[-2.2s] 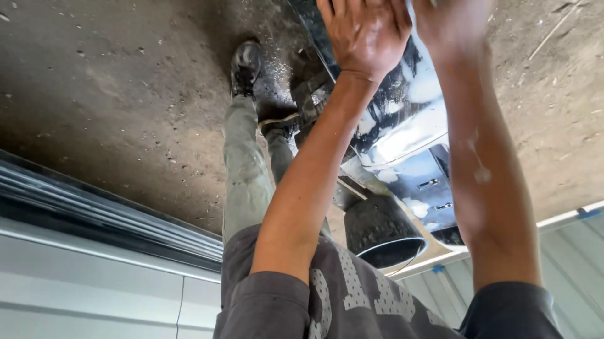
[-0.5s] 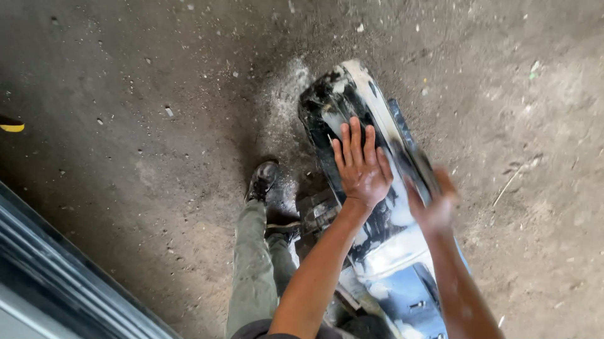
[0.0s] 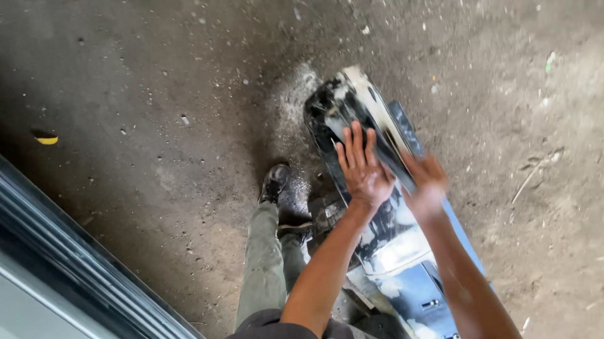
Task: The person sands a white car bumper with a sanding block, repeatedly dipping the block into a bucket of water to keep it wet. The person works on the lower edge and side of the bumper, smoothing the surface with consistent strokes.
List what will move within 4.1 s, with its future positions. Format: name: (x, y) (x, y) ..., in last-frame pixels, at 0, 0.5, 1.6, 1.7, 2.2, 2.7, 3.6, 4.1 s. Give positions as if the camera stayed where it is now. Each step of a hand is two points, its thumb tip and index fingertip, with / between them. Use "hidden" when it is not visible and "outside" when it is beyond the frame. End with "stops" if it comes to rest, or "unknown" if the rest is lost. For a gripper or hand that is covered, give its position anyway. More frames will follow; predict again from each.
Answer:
dark sanding block with sandpaper: (398, 162) (397, 151) (406, 121) (427, 164) (415, 139) (392, 117) (411, 164) (417, 214)
left hand: (381, 158)/(370, 135) (381, 155)/(370, 133) (375, 158)/(365, 136) (376, 158)/(366, 136) (375, 157)/(365, 134) (375, 151)/(364, 128) (378, 149)/(370, 125) (392, 155)/(389, 131)
right hand: (398, 169)/(402, 150) (401, 160)/(405, 156) (388, 149)/(401, 138) (402, 174)/(414, 166) (397, 158)/(409, 152) (382, 135)/(394, 128) (404, 177)/(418, 171) (413, 225)/(430, 217)

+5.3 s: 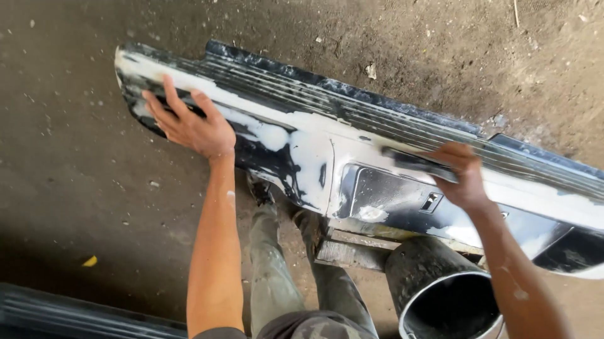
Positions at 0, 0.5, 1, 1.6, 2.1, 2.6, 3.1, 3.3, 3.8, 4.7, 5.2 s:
dark sanding block with sandpaper: (420, 164) (390, 154) (345, 137) (389, 148) (306, 115) (351, 142) (435, 148) (564, 183) (537, 182) (460, 155) (433, 151)
left hand: (193, 92)/(166, 77) (193, 89)/(166, 74) (199, 89)/(171, 75) (182, 84)/(155, 68) (181, 84)/(154, 68) (194, 85)/(168, 69) (392, 105)/(374, 83) (418, 109)/(373, 81) (426, 118)/(380, 83) (401, 111)/(368, 88) (352, 117)/(349, 92)
right hand: (424, 166)/(419, 157) (389, 165)/(384, 142) (364, 141)/(355, 133) (388, 153)/(386, 137) (324, 129)/(310, 110) (377, 155)/(372, 136) (459, 168)/(459, 143) (554, 185)/(558, 171) (532, 183)/(534, 167) (474, 170)/(471, 151) (445, 156)/(439, 145)

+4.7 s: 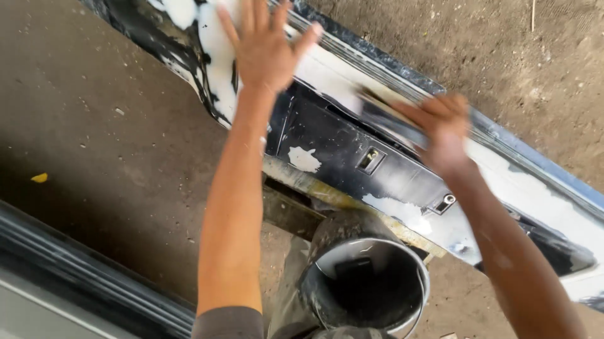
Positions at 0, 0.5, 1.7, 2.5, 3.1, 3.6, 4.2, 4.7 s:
dark sanding block with sandpaper: (392, 120) (357, 103) (499, 180) (453, 167) (515, 215) (503, 205) (578, 258) (535, 223)
left hand: (318, 39)/(294, 13) (248, 23)/outside (255, 15)/outside (407, 94)/(392, 83) (387, 97)/(357, 81) (401, 99)/(369, 82) stops
right hand: (407, 142)/(403, 114) (371, 114)/(361, 94) (498, 178)/(495, 166) (491, 173)/(479, 160) (531, 213)/(523, 197) (524, 209)/(521, 197) (571, 255)/(577, 235) (549, 230)/(540, 207)

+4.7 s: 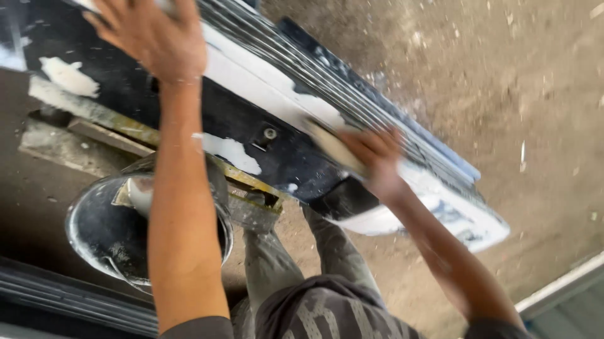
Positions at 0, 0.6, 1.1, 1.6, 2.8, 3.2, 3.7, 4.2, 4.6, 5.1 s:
dark sanding block with sandpaper: (335, 149) (310, 138) (221, 82) (150, 14) (242, 86) outside (205, 45) (300, 138) (287, 128) (295, 111)
left hand: outside (78, 28)/(55, 37) (41, 23)/(56, 11) (46, 24)/(54, 9) (37, 14)/(41, 0) (50, 18)/(53, 6) (72, 20)/(77, 8) (168, 88)/(137, 79) (173, 98)/(168, 87) (181, 87)/(174, 75)
right hand: (345, 155)/(339, 131) (314, 140)/(308, 119) (236, 93)/(212, 61) (164, 35)/(171, 29) (232, 84)/(236, 81) (128, 14)/(134, 14) (229, 65)/(234, 67) (327, 155)/(314, 137) (317, 144)/(300, 124) (314, 125)/(314, 121)

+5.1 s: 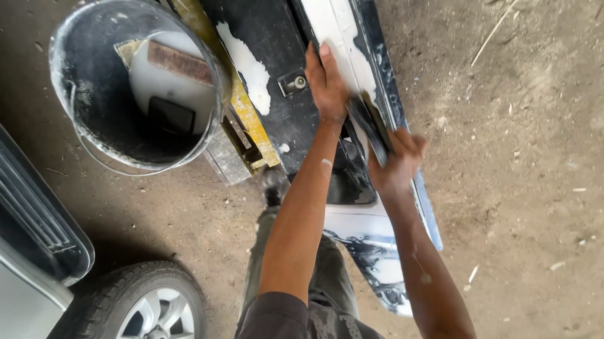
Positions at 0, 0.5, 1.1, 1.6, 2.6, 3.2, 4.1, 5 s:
dark sanding block with sandpaper: (371, 127) (375, 115) (366, 7) (366, 30) (370, 132) (403, 207) (416, 185) (444, 217)
left hand: (322, 50)/(310, 38) (320, 47)/(316, 40) (330, 55)/(326, 45) (326, 50)/(326, 39) (322, 61)/(325, 47) (331, 78)/(320, 56) (341, 71)/(323, 51) (390, 89)/(365, 61)
right hand: (375, 146)/(379, 143) (369, 122)/(374, 123) (353, 31)/(363, 33) (352, 36)/(362, 30) (356, 123)/(376, 113) (390, 197)/(401, 194) (405, 185)/(409, 180) (429, 223)/(434, 214)

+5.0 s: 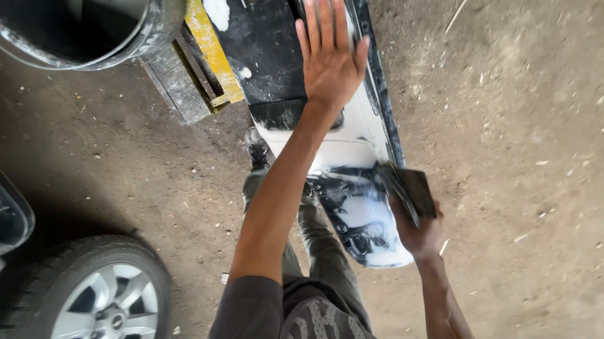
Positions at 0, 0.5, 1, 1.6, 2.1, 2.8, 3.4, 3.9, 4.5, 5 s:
dark sanding block with sandpaper: (408, 193) (429, 233) (415, 220) (419, 193) (391, 173) (419, 204) (410, 178) (354, 73) (353, 68) (345, 29)
left hand: (364, 43)/(339, 6) (395, 180)/(397, 141) (361, 153)/(358, 142) outside (163, 31)/(165, 46) outside (362, 104)/(368, 61) outside outside outside
right hand: (391, 198)/(398, 189) (401, 235)/(428, 227) (388, 223)/(419, 214) (387, 193)/(412, 184) (363, 177)/(389, 166) (387, 200)/(414, 196) (389, 178)/(401, 170) (354, 93)/(358, 93) (344, 78)/(354, 66) (333, 29)/(346, 14)

